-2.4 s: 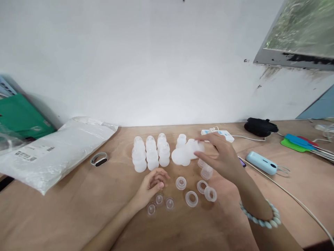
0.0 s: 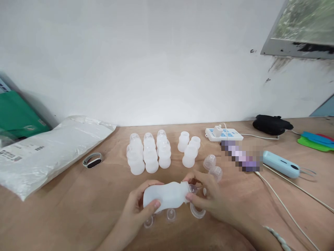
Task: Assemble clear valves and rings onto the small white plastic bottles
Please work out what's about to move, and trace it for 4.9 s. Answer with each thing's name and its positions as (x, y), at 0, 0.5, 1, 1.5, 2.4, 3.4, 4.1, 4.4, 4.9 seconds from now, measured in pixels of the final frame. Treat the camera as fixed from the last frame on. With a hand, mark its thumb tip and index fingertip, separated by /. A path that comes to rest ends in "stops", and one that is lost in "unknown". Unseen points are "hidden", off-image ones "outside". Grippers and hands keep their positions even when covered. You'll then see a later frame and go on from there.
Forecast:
white plastic bottle: (165, 196) (165, 199) (164, 197) (155, 184) (159, 201) (171, 146) (174, 147) stops
clear screw ring with teat: (188, 191) (188, 192) (185, 187) (175, 172) (181, 195) hidden hidden hidden hidden
clear screw ring: (198, 209) (198, 209) (198, 209) (198, 209) (198, 209) (198, 209) (198, 209) (196, 206) (176, 205)
clear silicone teat valve: (171, 214) (171, 214) (171, 214) (171, 214) (171, 214) (171, 214) (171, 214) (171, 214) (176, 205)
clear dome cap: (216, 173) (216, 173) (216, 173) (213, 178) (191, 193) (170, 134) (175, 135) stops
left hand: (164, 199)/(163, 189) (166, 210)/(165, 191) (162, 206)/(162, 189) (152, 189)/(151, 178) (156, 207)/(154, 193) (145, 196)/(150, 179) (158, 191)/(162, 195) (153, 186)/(159, 192) (153, 185)/(160, 189)
right hand: (184, 194)/(186, 190) (182, 192)/(187, 190) (183, 181)/(183, 183) (212, 169)/(213, 168) (180, 206)/(180, 188) (169, 136)/(167, 135) (199, 163)/(195, 163) (200, 208)/(195, 204) (180, 211)/(177, 205)

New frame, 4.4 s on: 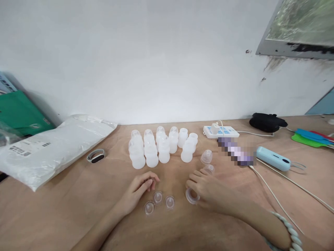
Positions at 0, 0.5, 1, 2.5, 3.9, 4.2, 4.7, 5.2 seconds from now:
white plastic bottle: (188, 151) (188, 151) (188, 151) (188, 151) (179, 168) (171, 170) stops
clear screw ring: (193, 195) (174, 195) (178, 188) (172, 178) (183, 158) (182, 162) (185, 164) (186, 165)
clear silicone teat valve: (170, 202) (174, 195) (178, 187) (172, 178) (185, 156) (188, 159) (190, 162) (192, 162)
left hand: (153, 178)/(159, 183) (153, 177)/(160, 181) (164, 182)/(169, 182) (173, 180)/(177, 170) (173, 183)/(174, 162) (173, 185)/(173, 168) (163, 164)/(167, 169) (169, 178)/(169, 168)
right hand: (197, 198)/(192, 194) (178, 200)/(175, 195) (180, 185)/(180, 189) (198, 157)/(200, 157) (182, 165)/(181, 155) (181, 169)/(181, 157) (184, 172)/(181, 160) (186, 169)/(184, 155)

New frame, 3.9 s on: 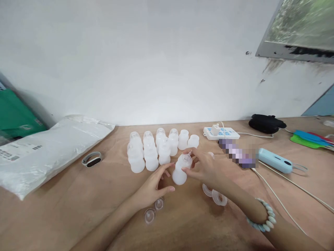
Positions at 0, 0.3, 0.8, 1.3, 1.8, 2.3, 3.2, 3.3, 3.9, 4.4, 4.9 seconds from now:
white plastic bottle: (181, 172) (173, 175) (171, 176) (173, 175) (172, 177) (174, 176) (172, 173) (172, 173) (173, 176) (172, 176) (188, 162)
clear screw ring: (185, 162) (185, 166) (187, 169) (189, 169) (188, 172) (190, 169) (187, 165) (187, 165) (188, 168) (186, 168) hidden
clear silicone teat valve: (187, 160) (190, 163) (193, 166) (194, 166) (194, 170) (195, 167) (192, 162) (192, 162) (194, 166) (192, 165) hidden
clear dome cap: hidden hidden hidden hidden hidden hidden hidden (206, 156) (197, 165) (193, 165) (191, 148)
left hand: (174, 188)/(175, 166) (175, 190)/(174, 172) (164, 168)/(168, 173) (170, 183)/(170, 172) (169, 184)/(171, 173) (171, 185)/(170, 171) (169, 183)/(168, 169) (168, 183)/(167, 169) (168, 185)/(167, 170) (169, 188)/(166, 173) (175, 184)/(172, 182)
right hand: (184, 168)/(183, 158) (184, 173)/(183, 160) (187, 176)/(183, 164) (188, 174)/(185, 158) (187, 173)/(188, 170) (189, 177)/(189, 167) unknown

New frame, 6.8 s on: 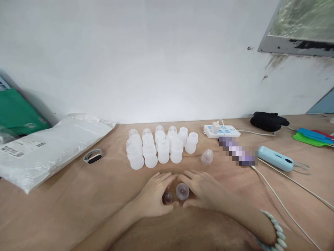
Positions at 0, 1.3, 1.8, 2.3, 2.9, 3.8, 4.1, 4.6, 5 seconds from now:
white plastic bottle: (183, 137) (183, 136) (199, 120) (152, 168) (164, 176) (166, 179) stops
clear screw ring: (182, 191) (183, 198) (183, 198) (183, 198) (185, 172) (184, 174) (184, 172) (184, 174) (184, 177)
clear silicone teat valve: (182, 190) (183, 197) (183, 197) (183, 197) (190, 171) (189, 172) (190, 171) (190, 173) (190, 176)
left hand: (176, 205)/(179, 183) (191, 220)/(186, 182) (175, 191)/(170, 160) (148, 170)/(149, 164) (156, 177)/(157, 170) (158, 178)/(159, 173) (159, 180)/(160, 172) (159, 179)/(160, 173) (158, 177)/(160, 173)
right hand: (184, 201)/(182, 186) (187, 135)/(185, 126) (212, 118)/(214, 111) (185, 215)/(181, 194) (184, 178)/(179, 167) (182, 182)/(178, 169) (184, 184)/(181, 159) (187, 168)/(186, 162) (182, 179)/(184, 176)

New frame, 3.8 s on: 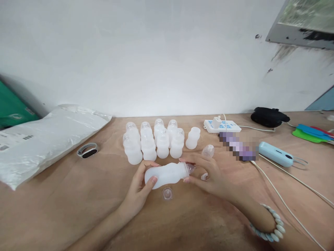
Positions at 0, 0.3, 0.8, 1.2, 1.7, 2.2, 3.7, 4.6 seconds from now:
white plastic bottle: (165, 175) (166, 174) (166, 176) (166, 176) (166, 186) (162, 181) (162, 176) (188, 140)
clear screw ring: (185, 170) (186, 168) (185, 170) (185, 173) (188, 174) (185, 178) (183, 172) hidden
clear silicone teat valve: (191, 168) (192, 167) (191, 169) (191, 172) (192, 174) (193, 177) (191, 171) hidden
clear dome cap: (208, 151) (208, 151) (208, 151) (208, 151) (208, 151) (208, 151) (193, 171) (190, 127)
left hand: (157, 174)/(158, 169) (158, 176)/(159, 168) (158, 175)/(159, 168) (157, 173)/(159, 169) (167, 192)/(161, 177) (161, 185)/(158, 172) (156, 183)/(154, 169) (168, 195)/(170, 170)
right hand: (183, 178)/(179, 164) (185, 180)/(182, 154) (188, 163)/(187, 157) (183, 175)/(185, 172) (184, 171)/(183, 175) (179, 178)/(183, 176) (183, 181)/(182, 165) (190, 133)/(186, 124)

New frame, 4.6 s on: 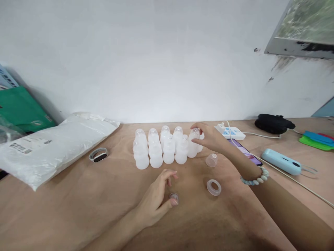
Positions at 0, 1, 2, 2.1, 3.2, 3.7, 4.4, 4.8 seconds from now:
white plastic bottle: (199, 144) (199, 144) (199, 144) (199, 144) (199, 144) (211, 139) (175, 177) (176, 178)
clear screw ring: (213, 187) (208, 189) (176, 201) (176, 202) (191, 193) (191, 193) (191, 193) (197, 168)
clear silicone teat valve: (174, 199) (174, 199) (176, 200) (176, 200) (192, 192) (192, 192) (191, 191) (203, 167)
left hand: (177, 199)/(178, 174) (172, 186)/(178, 188) (182, 218)/(175, 200) (182, 221)/(177, 200) (182, 218)/(181, 178) (179, 199)/(180, 177) (169, 179)/(169, 171) (167, 177)/(169, 172)
right hand: (195, 139)/(191, 131) (209, 193)/(210, 190) (174, 197)/(177, 205) (176, 197)/(178, 206) (194, 180)/(192, 169) (214, 137)/(212, 130) (187, 200)/(188, 183) (199, 174)/(194, 162)

